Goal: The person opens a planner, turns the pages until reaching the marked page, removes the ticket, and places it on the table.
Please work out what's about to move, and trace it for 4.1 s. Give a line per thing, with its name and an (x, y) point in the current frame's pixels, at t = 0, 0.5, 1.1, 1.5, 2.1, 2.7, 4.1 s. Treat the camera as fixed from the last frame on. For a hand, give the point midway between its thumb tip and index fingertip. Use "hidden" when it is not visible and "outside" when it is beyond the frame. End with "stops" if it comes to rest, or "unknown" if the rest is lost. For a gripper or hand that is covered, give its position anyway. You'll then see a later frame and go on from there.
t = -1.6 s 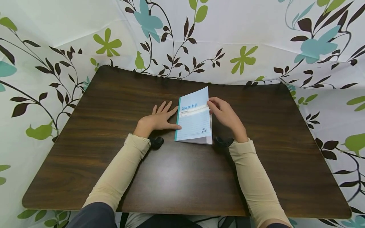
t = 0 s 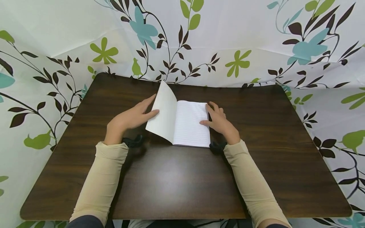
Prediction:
light blue notebook with lined pages: (176, 121) (175, 122) (174, 123) (174, 122) (172, 123) (165, 123) (163, 124)
left hand: (155, 102) (141, 112) (141, 119) unknown
right hand: (202, 113) (203, 114) (201, 114) (200, 117) (200, 115) (181, 104) (161, 105)

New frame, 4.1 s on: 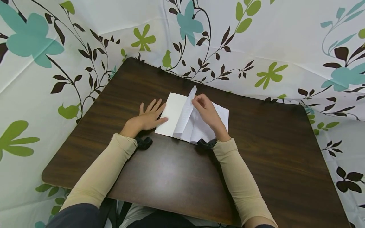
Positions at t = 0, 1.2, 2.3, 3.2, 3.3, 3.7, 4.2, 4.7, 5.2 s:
light blue notebook with lined pages: (190, 120) (196, 128) (196, 121) stops
right hand: (192, 102) (178, 104) (220, 113) (223, 112) (222, 112) (224, 115) (229, 111) (229, 103) (223, 97)

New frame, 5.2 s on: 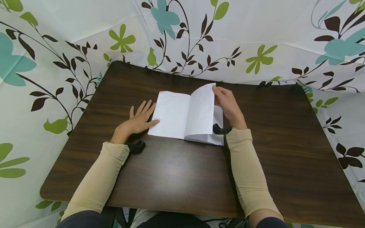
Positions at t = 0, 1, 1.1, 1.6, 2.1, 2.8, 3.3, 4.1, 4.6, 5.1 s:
right hand: (210, 90) (187, 91) (183, 92) (177, 97) (170, 100) (171, 104) (193, 107) (211, 108) (215, 102) (216, 103)

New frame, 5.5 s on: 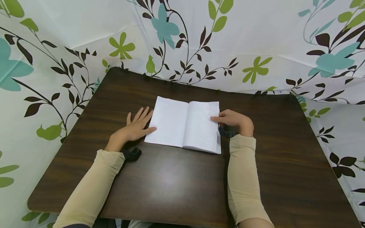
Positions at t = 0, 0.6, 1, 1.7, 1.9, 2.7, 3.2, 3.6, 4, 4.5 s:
right hand: (216, 123) (209, 115) (199, 110) (176, 115) (171, 113) (159, 118) (160, 120) (179, 114) (206, 117) (213, 124)

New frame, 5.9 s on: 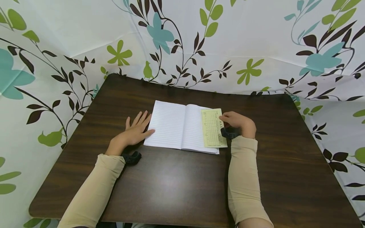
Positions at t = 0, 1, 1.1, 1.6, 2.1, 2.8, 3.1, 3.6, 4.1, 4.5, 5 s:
light blue notebook with lined pages: (183, 127) (183, 127) (183, 127) (183, 127) (183, 127) (184, 126) (184, 125) (184, 127) (186, 126) (197, 127) (204, 129)
yellow paper ticket: (213, 128) (237, 132) (238, 132) (232, 131) (232, 131) hidden hidden hidden hidden hidden hidden
right hand: (220, 119) (245, 126) (246, 126) (243, 117) (215, 116) unknown

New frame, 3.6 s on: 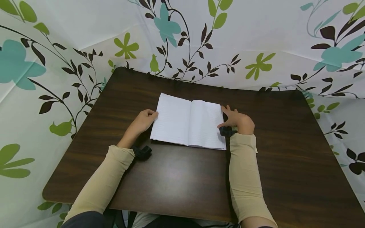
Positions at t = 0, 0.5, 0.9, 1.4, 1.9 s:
light blue notebook with lined pages: (189, 124) (191, 122) (203, 123) (209, 126) (210, 127)
left hand: (154, 115) (161, 109) (186, 104) (216, 113) (226, 125)
right hand: (219, 116) (219, 116) (220, 116) (224, 113) (231, 108)

